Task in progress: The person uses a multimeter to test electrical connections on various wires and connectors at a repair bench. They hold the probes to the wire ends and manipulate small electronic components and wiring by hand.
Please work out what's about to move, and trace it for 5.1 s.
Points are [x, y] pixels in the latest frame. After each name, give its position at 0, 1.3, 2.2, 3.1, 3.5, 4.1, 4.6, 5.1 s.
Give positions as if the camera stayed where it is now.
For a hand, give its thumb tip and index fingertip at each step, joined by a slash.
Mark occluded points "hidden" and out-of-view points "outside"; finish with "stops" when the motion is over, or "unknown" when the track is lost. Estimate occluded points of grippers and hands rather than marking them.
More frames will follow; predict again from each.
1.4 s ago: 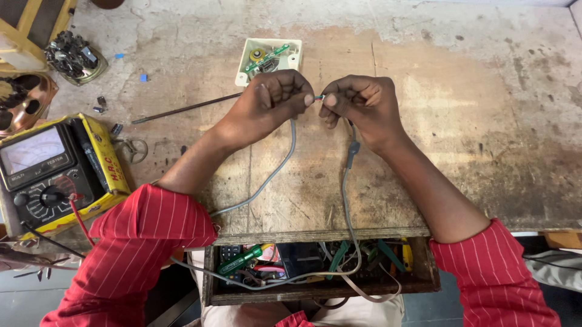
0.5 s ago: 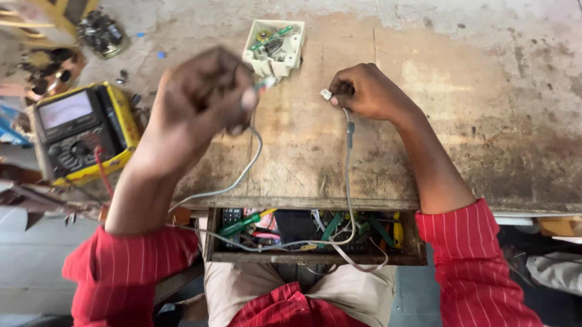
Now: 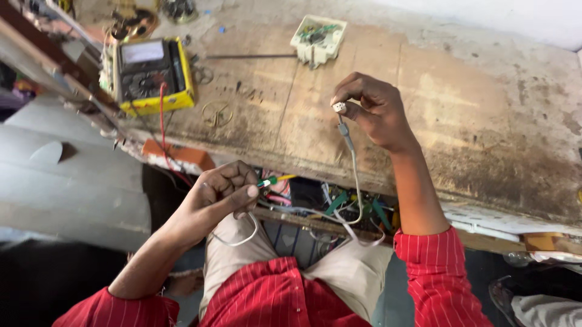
grey cable with white connectors: [253, 229] [204, 241] [140, 221] [202, 237] [206, 236] [258, 230] [226, 191] [205, 182]
red multimeter probe with lead: [165, 145] [165, 145] [165, 145] [209, 209] [280, 213] [282, 205] [238, 205] [239, 167]
cream multimeter probe with black lead: [198, 70] [198, 70] [198, 70] [201, 205] [221, 221] [283, 181] [251, 181] [256, 194]
left hand: [255, 189]/[257, 193] [176, 204]/[187, 204] [129, 207]/[136, 212] [193, 213]/[199, 218] [201, 221]/[205, 225] [248, 214]/[253, 220] [213, 173]/[222, 180] [195, 161]/[203, 173]
right hand: [336, 109]/[337, 102] [192, 216]/[185, 217] [151, 96]/[155, 94] [217, 236]/[217, 230] [253, 243]/[254, 244] [256, 256]/[258, 250] [244, 255]/[245, 245] [295, 246]/[301, 245]

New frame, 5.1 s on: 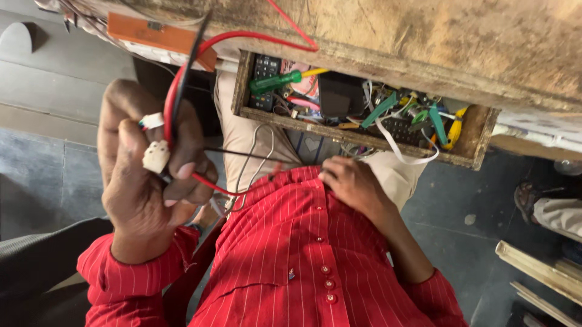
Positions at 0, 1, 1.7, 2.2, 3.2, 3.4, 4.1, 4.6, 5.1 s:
grey cable with white connectors: [158, 162] [235, 161] [260, 194] [270, 170] [296, 185] [297, 185] [296, 177] [304, 169] [280, 166]
red multimeter probe with lead: [202, 180] [265, 181] [273, 167] [395, 176] [335, 89] [324, 91] [355, 90] [350, 94] [372, 124]
cream multimeter probe with black lead: [264, 158] [346, 237] [325, 256] [362, 228] [349, 166] [340, 171] [377, 163] [372, 166] [380, 161]
left hand: [119, 126]/[154, 139] [213, 123]/[233, 128] [241, 104]/[255, 115] [238, 97]/[244, 104] [313, 118]/[321, 114] [313, 116]/[319, 111] [317, 119]/[319, 117] [311, 117]/[317, 115] [313, 108]/[323, 90]
right hand: [321, 174]/[328, 173] [335, 204]/[333, 162] [294, 193]/[291, 177] [398, 201]/[401, 189] [346, 126]/[353, 113] [345, 126]/[350, 111] [335, 139]/[353, 125] [332, 138]/[349, 128] [414, 130]/[395, 122]

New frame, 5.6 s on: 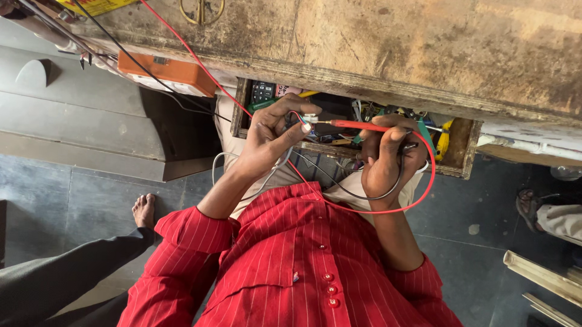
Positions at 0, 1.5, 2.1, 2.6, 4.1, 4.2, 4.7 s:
grey cable with white connectors: [273, 173] [208, 162] [206, 162] [258, 175] [236, 174] [236, 174] [237, 169]
red multimeter probe with lead: [358, 125] [354, 113] [348, 112] [342, 94] [306, 18] stops
cream multimeter probe with black lead: [357, 164] [350, 156] [347, 159] [352, 136] [339, 90] [327, 91] [320, 90]
left hand: [308, 128]/[316, 112] [302, 133]/[323, 108] [304, 123]/[310, 107] [290, 97]/[295, 86] [278, 49]/[270, 42] stops
right hand: [398, 133]/[380, 123] [389, 100]/[369, 106] [385, 110]/[367, 112] [348, 115]/[363, 91] [301, 92]/[307, 77] [298, 89]/[303, 77] [293, 83]/[300, 74]

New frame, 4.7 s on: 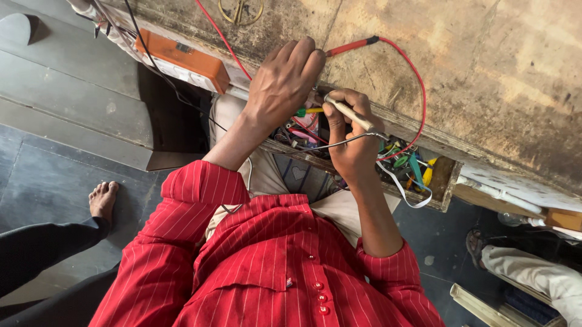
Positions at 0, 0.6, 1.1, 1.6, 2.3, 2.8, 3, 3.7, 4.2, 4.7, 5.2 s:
cream multimeter probe with black lead: [351, 114] [355, 110] [358, 108] [357, 106] [347, 116] [346, 121] [344, 123] [342, 120] [347, 85] [347, 80] [336, 82]
left hand: [316, 69]/[313, 60] [318, 72]/[320, 55] [319, 75]/[318, 61] [319, 75]/[319, 59] [320, 73]/[317, 61] [318, 73]/[319, 59] [318, 71]/[318, 57] [321, 75]/[319, 59] [320, 78]/[321, 59] [320, 82]/[323, 60] [327, 85]/[323, 59]
right hand: [328, 103]/[334, 96] [330, 99]/[337, 91] [332, 97]/[338, 97] [330, 98]/[337, 95] [327, 102]/[334, 97] [326, 103]/[335, 96] [325, 107]/[334, 97] [326, 101]/[331, 93] [331, 89]/[330, 84] [321, 89]/[327, 84] [324, 88]/[323, 83]

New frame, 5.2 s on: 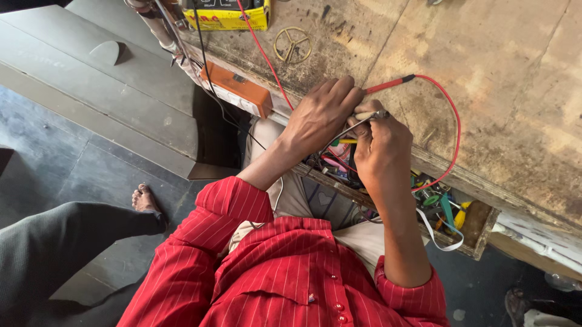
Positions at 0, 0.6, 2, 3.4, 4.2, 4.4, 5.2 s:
grey cable with white connectors: [279, 191] [280, 191] [289, 192] [281, 185] [305, 189] [299, 191] [248, 162]
red multimeter probe with lead: [387, 84] [387, 83] [400, 88] [403, 100] [404, 102] [401, 98] [380, 74]
cream multimeter probe with black lead: [367, 115] [368, 129] [412, 105] [411, 117] [405, 121] [404, 115] [410, 143]
left hand: [358, 118]/[357, 96] [356, 115]/[355, 95] [353, 108]/[346, 80] [340, 101]/[338, 90] [359, 102]/[353, 94] [358, 102]/[352, 93] [347, 100]/[354, 89]
right hand: [356, 120]/[356, 116] [355, 124]/[359, 117] [398, 85]/[397, 82] [399, 96]/[405, 93] [396, 98]/[399, 95] [393, 95]/[394, 91] [384, 128]/[384, 112]

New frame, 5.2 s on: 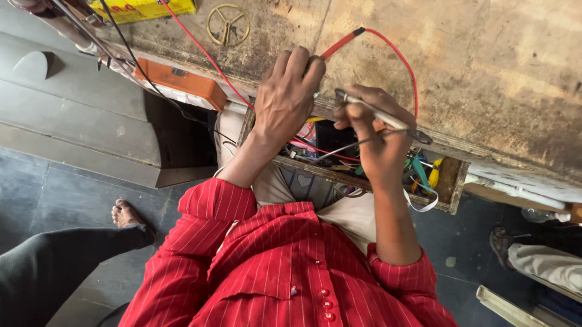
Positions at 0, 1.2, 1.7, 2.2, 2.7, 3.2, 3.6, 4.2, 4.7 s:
grey cable with white connectors: [218, 163] [248, 192] [251, 189] [252, 190] [255, 187] [254, 190] [236, 151] [226, 153] [220, 155]
red multimeter probe with lead: [341, 43] [334, 49] [334, 51] [333, 53] [333, 53] [334, 50] [330, 51] [313, 64] [309, 66]
cream multimeter probe with black lead: [382, 115] [383, 114] [377, 102] [371, 97] [365, 109] [368, 109] [338, 107] [327, 107] [366, 112]
left hand: [312, 77]/[316, 64] [312, 86]/[313, 75] [312, 88]/[315, 76] [311, 90]/[315, 78] [312, 91]/[314, 75] [317, 89]/[313, 77] [313, 88]/[312, 75] [306, 102]/[304, 88] [296, 99]/[300, 94]
right hand: [352, 104]/[350, 86] [350, 106]/[343, 98] [341, 94]/[335, 94] [334, 90]/[329, 93] [331, 100]/[328, 96] [335, 97]/[330, 93] [319, 103]/[325, 93] [320, 105]/[324, 98] [345, 109]/[350, 75]

